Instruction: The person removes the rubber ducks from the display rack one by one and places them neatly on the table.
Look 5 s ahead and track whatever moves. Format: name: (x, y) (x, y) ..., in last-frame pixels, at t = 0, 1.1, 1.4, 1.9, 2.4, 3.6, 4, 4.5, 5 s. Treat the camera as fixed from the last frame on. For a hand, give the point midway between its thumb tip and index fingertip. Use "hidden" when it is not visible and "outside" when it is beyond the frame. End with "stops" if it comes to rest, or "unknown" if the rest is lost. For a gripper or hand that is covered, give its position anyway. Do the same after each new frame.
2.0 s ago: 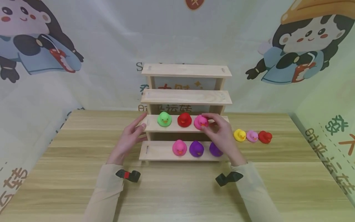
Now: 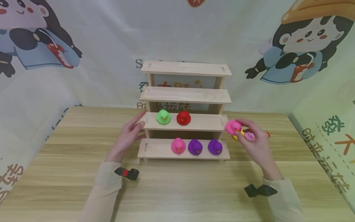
pink rubber duck: (233, 128) (242, 137) (242, 141) (243, 145) stops
right hand: (228, 126) (236, 135) (236, 138) (237, 142) (236, 144) (235, 138) (229, 130) (212, 123) (202, 122)

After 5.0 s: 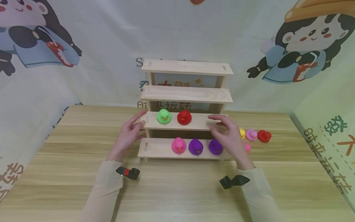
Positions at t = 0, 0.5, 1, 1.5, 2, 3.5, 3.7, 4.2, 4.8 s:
red rubber duck: (184, 117) (184, 117) (184, 117) (185, 119) (186, 122) (217, 125) (226, 127) (248, 131) (255, 138)
right hand: (203, 122) (190, 118) (180, 117) (180, 117) (181, 120) (212, 123) (220, 125) (240, 129) (248, 136)

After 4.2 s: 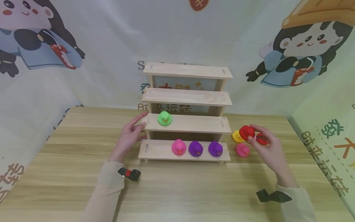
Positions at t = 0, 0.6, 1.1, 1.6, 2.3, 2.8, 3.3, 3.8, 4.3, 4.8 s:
red rubber duck: (247, 133) (254, 139) (259, 143) (258, 147) (256, 150) stops
right hand: (239, 131) (247, 138) (251, 140) (251, 145) (249, 147) (247, 138) (231, 127) (219, 122) (205, 120) (192, 120)

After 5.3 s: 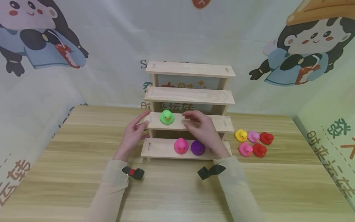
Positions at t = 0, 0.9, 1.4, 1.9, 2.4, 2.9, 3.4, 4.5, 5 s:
green rubber duck: (167, 117) (167, 118) (169, 120) (179, 121) (193, 123) (212, 122) (233, 123) (265, 135) (272, 141)
left hand: (147, 115) (147, 116) (147, 116) (147, 116) (146, 116) (143, 121) (140, 128) (149, 145) (153, 144)
right hand: (179, 119) (164, 116) (166, 117) (175, 119) (189, 120) (208, 120) (227, 121) (256, 132) (262, 138)

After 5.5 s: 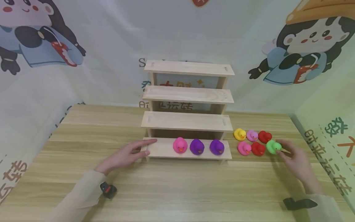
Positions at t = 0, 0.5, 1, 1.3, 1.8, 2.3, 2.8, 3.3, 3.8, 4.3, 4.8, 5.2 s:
purple rubber duck: (217, 147) (217, 147) (217, 147) (217, 147) (217, 147) (217, 147) (217, 147) (217, 148) (221, 148) (229, 150) (235, 151) (241, 152)
right hand: (265, 143) (263, 146) (265, 144) (262, 142) (243, 143) (226, 143) (211, 145) (211, 146) (215, 147) (222, 148) (228, 148) (233, 150)

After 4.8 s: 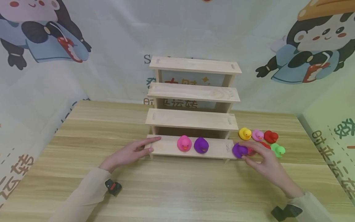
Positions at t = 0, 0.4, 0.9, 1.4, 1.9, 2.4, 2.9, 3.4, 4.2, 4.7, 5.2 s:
purple rubber duck: (240, 150) (246, 152) (251, 158) (252, 162) stops
right hand: (232, 148) (237, 150) (242, 154) (244, 159) (244, 160) (246, 153) (235, 146) (221, 141) (206, 140) (198, 143) (200, 146)

